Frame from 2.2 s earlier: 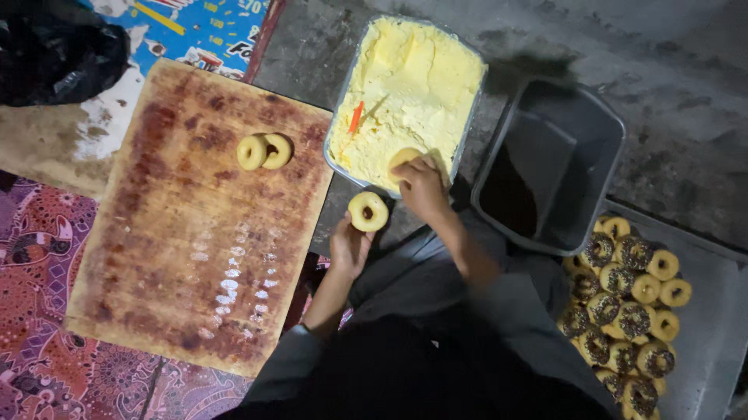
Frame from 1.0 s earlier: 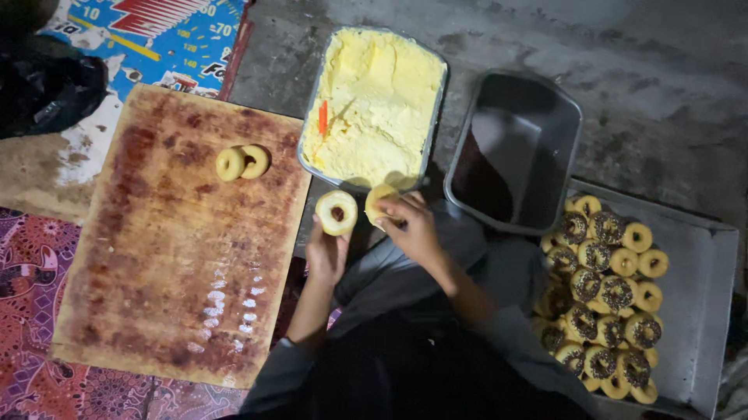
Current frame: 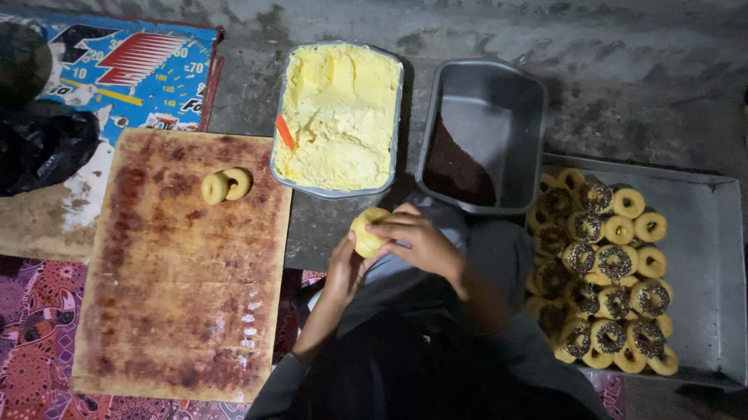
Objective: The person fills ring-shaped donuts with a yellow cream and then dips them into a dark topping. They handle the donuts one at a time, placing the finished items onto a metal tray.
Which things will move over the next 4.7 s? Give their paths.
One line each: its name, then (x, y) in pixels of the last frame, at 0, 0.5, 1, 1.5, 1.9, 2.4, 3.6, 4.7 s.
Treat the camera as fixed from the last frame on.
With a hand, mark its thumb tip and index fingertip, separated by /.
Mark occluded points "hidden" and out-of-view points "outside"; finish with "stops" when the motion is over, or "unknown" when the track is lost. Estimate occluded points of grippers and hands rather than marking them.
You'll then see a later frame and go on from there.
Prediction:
ring donut: (366, 237) (369, 242) (361, 234) (405, 231) (443, 184) (446, 183) (486, 229) (613, 228)
ring donut: (376, 225) (379, 228) (376, 222) (454, 189) (501, 184) (530, 228) (667, 262) (646, 261)
left hand: (349, 231)/(368, 223) (351, 234)/(371, 227) (347, 230)/(365, 222) (400, 225)/(409, 223) (459, 178)/(457, 169) (446, 168)/(459, 171) (495, 226)/(507, 226) (276, 241)/(285, 239)
right hand: (381, 253)/(365, 229) (380, 256)/(370, 226) (378, 240)/(375, 219) (455, 185)/(457, 176) (525, 183)/(518, 175) (554, 233)/(548, 224) (652, 282)/(641, 281) (621, 265)/(625, 263)

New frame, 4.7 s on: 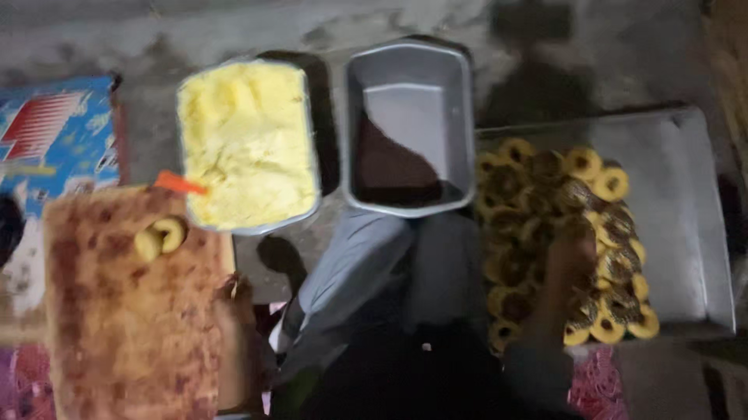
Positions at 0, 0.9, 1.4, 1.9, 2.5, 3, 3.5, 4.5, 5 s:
ring donut: (148, 244) (234, 245) (251, 269) (258, 185) (256, 187) (247, 198) (247, 231) (250, 239) (273, 250)
ring donut: (169, 234) (237, 255) (253, 274) (255, 264) (257, 248) (257, 247) (251, 249) (251, 250) (261, 255)
left hand: (217, 276)/(227, 271) (234, 252)/(242, 259) (235, 261)/(246, 252) (230, 258)/(247, 253) (230, 247)/(246, 239) (232, 248)/(248, 237) (226, 253)/(245, 238) (231, 257)/(250, 235) (236, 264)/(257, 241)
right hand: (575, 226)/(580, 222) (308, 255)/(305, 242) (250, 293)/(232, 280) (256, 208)/(246, 204) (253, 204)/(242, 204) (249, 218)/(237, 215) (248, 253)/(233, 246) (257, 265)/(240, 236) (273, 272)/(258, 246)

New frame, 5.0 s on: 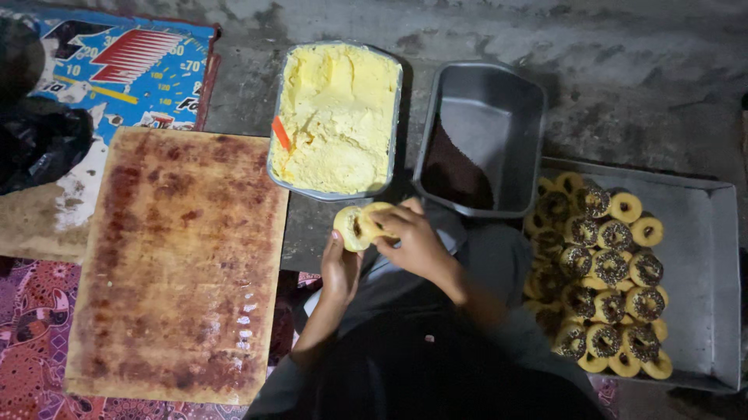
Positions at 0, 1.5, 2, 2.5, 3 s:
ring donut: (379, 222) (477, 175) (518, 189) (626, 199) (638, 207)
ring donut: (353, 228) (434, 186) (453, 197) (512, 256) (510, 252)
left hand: (333, 229)/(350, 214) (420, 180)/(434, 178) (448, 192)/(453, 196) (506, 245)/(515, 253) (502, 240)/(513, 249)
right hand: (376, 241)/(373, 213) (473, 182)/(475, 172) (545, 186)/(528, 181) (649, 200)/(641, 195) (642, 228)/(640, 224)

